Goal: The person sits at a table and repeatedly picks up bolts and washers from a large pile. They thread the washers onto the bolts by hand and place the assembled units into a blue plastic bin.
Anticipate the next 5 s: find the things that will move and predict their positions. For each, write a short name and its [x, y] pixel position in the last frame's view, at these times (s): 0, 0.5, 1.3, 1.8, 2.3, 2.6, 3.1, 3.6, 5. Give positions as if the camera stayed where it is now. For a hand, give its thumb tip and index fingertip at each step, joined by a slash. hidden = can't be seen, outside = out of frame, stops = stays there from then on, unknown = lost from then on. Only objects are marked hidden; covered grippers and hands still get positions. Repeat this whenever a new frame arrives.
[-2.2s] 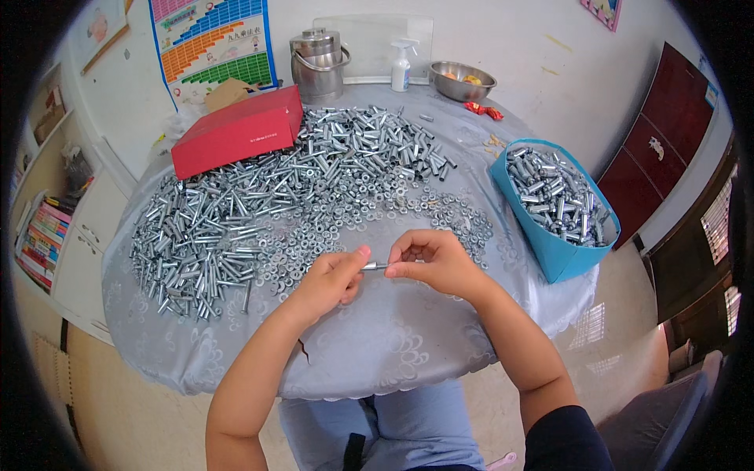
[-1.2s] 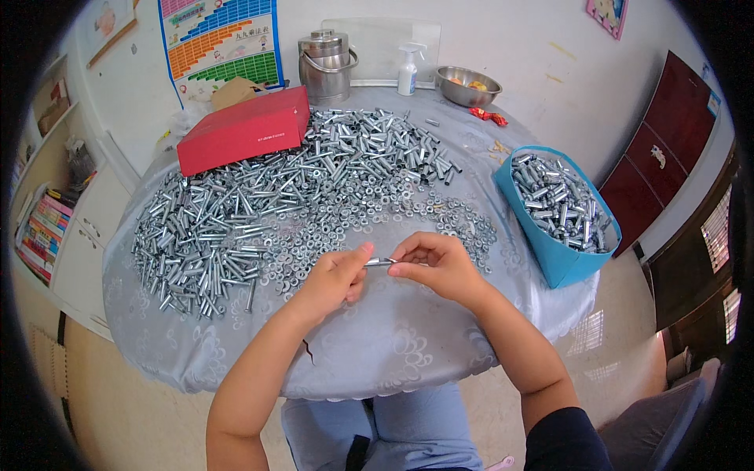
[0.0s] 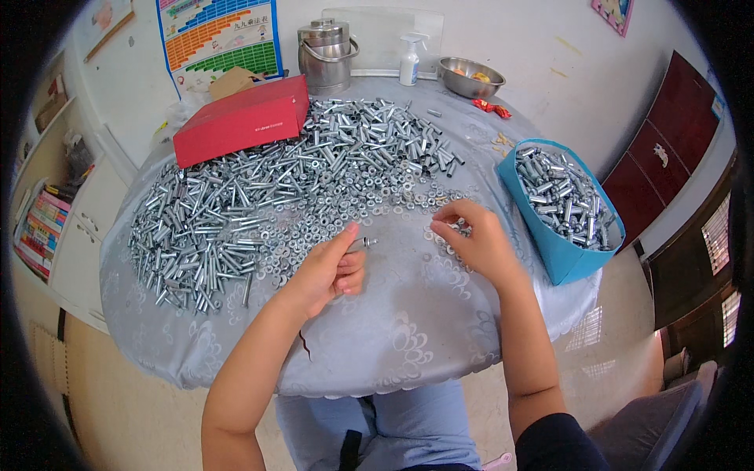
silver sleeved anchor bolt: [360, 244] [359, 243] [364, 246] [364, 248] [366, 249] [363, 246] [367, 249] [369, 252] [378, 257]
small hex nut: hidden hidden hidden hidden hidden [461, 226] [463, 226] [457, 216] [393, 255]
left hand: [353, 224]/[333, 263] [350, 222]/[330, 263] [356, 226]/[332, 265] [357, 226]/[333, 266] [360, 226]/[335, 267] [356, 227]/[333, 264] [361, 231]/[340, 265] [363, 230]/[341, 267] [371, 235]/[358, 272]
right hand: [439, 232]/[441, 223] [453, 251]/[451, 236] [466, 237]/[463, 225] [470, 230]/[465, 221] [468, 234]/[464, 223] [468, 231]/[462, 223] [470, 233]/[467, 223] [463, 224]/[459, 212] [400, 259]/[393, 248]

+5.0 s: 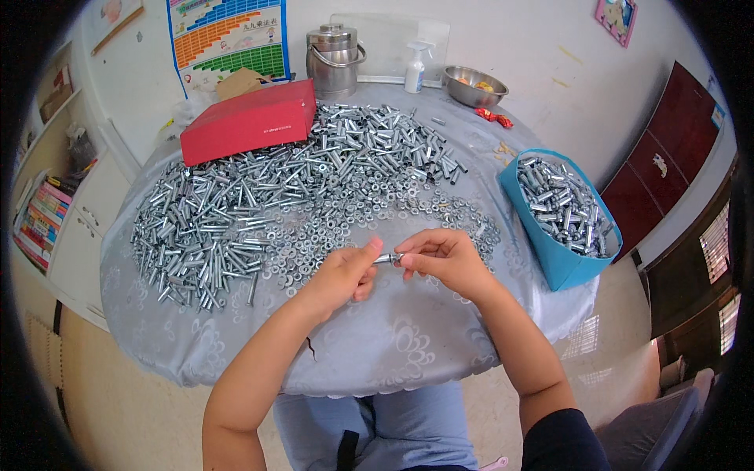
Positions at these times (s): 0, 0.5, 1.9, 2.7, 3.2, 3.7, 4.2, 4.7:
silver sleeved anchor bolt: [384, 259] [391, 272] [387, 263] [391, 263] [395, 270] [388, 261] [394, 271] [440, 205]
small hex nut: [398, 258] [405, 273] [399, 263] [401, 261] [405, 270] [399, 261] hidden hidden
left hand: [378, 238]/[364, 273] [386, 248]/[373, 290] [381, 245]/[370, 280] [383, 248]/[371, 284] [389, 252]/[374, 285] [381, 242]/[367, 278] [387, 259]/[375, 289] [356, 232]/[370, 270]
right hand: [405, 262]/[399, 251] [410, 270]/[399, 266] [399, 269]/[412, 293] [401, 271]/[399, 289] [411, 247]/[404, 264] [414, 248]/[402, 255] [403, 263]/[409, 289] [461, 205]/[448, 227]

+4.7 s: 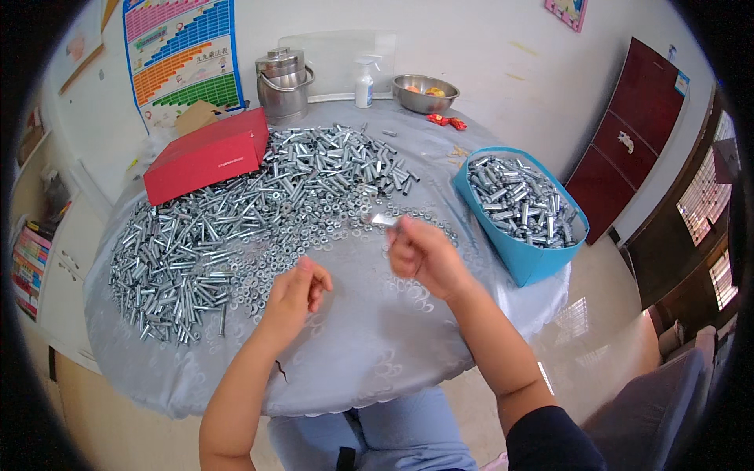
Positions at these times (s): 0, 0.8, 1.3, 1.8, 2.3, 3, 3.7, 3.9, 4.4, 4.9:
silver bolt: hidden hidden hidden hidden hidden hidden hidden hidden [129, 272] [217, 234]
left hand: [306, 257]/[327, 291] [307, 254]/[321, 290] [284, 243]/[294, 250] [191, 228]/[167, 212] [191, 278]/[189, 248] [197, 266]/[197, 262] [183, 297]/[169, 297] [182, 292]/[171, 294] [129, 266]/[129, 270] [232, 229]/[224, 227]
right hand: [407, 218]/[396, 241] [525, 187]/[533, 180] [487, 188]/[485, 178] [398, 228]/[390, 225] [373, 263]/[368, 258] [384, 250]/[379, 244] [391, 240]/[387, 234] [392, 237]/[387, 232] [394, 224]/[417, 175] [359, 267]/[377, 188]

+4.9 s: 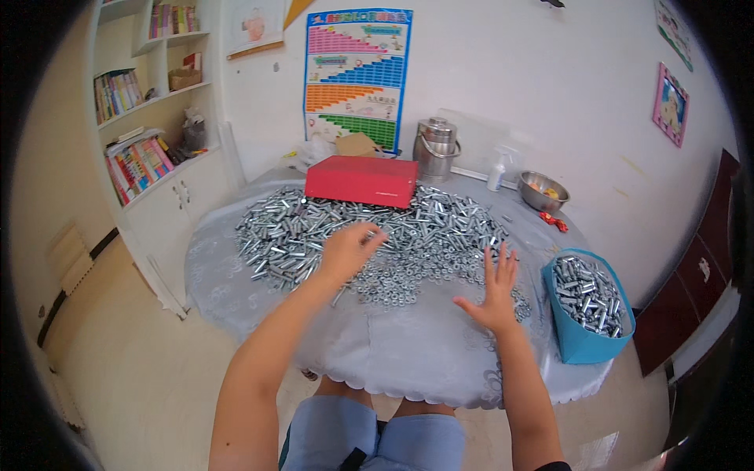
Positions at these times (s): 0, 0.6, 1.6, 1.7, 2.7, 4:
silver bolt: [371, 235] [454, 286] [429, 316] [433, 311] [445, 298] [446, 285]
left hand: [385, 237]/[376, 234] [446, 287]/[447, 281] [435, 296]/[437, 291] [432, 314]/[437, 308] [445, 292]/[451, 283] [438, 283]/[441, 274]
right hand: [457, 300]/[490, 249] [460, 290]/[457, 281] [461, 306]/[461, 296] [462, 306]/[462, 296] [451, 317]/[449, 307] [456, 307]/[456, 294]

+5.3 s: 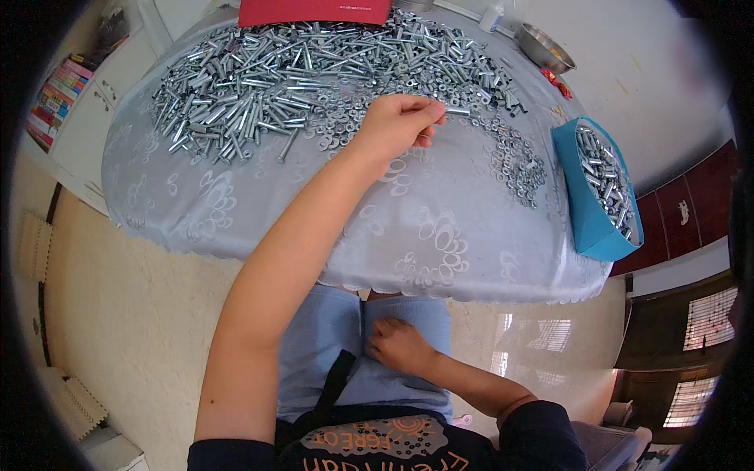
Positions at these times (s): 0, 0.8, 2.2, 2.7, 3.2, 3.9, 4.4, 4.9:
silver bolt: [454, 111] [453, 121] [445, 121] [452, 121] hidden hidden [435, 128] [436, 128]
small metal washer: hidden hidden hidden hidden hidden [484, 165] [463, 132] [457, 129]
left hand: [442, 107]/[443, 112] [442, 113]/[443, 123] [435, 113]/[443, 122] [439, 115]/[446, 125] [424, 97]/[415, 138] [410, 87]/[403, 126] [429, 103]/[415, 134] [434, 108]/[417, 137]
right hand: [370, 350]/[375, 345] [366, 348]/[367, 345] [466, 122]/[464, 104] [476, 121]/[474, 110] [500, 114]/[488, 114] [489, 174]/[490, 162] [469, 141]/[468, 132] [464, 132]/[463, 124]

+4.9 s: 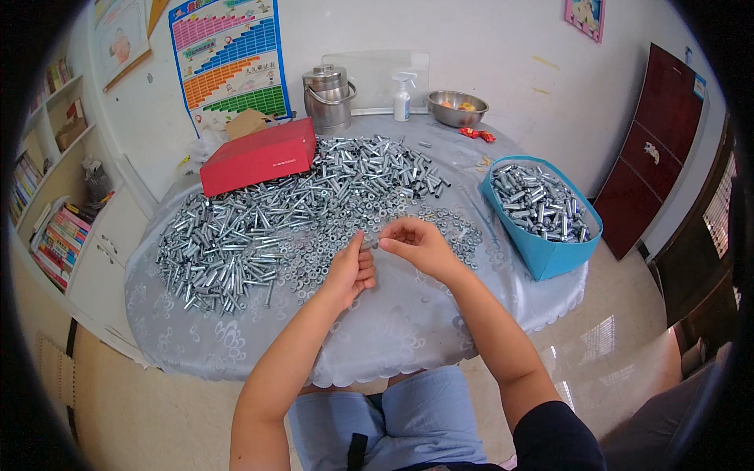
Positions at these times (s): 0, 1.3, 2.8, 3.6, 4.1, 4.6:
small hex nut: hidden [437, 245] [379, 246] [380, 250] [386, 254] [382, 247]
right hand: [384, 244]/[382, 236] [448, 250]/[435, 245] [384, 250]/[388, 243] [382, 246]/[387, 259] [383, 237]/[391, 268] [383, 239]/[389, 271]

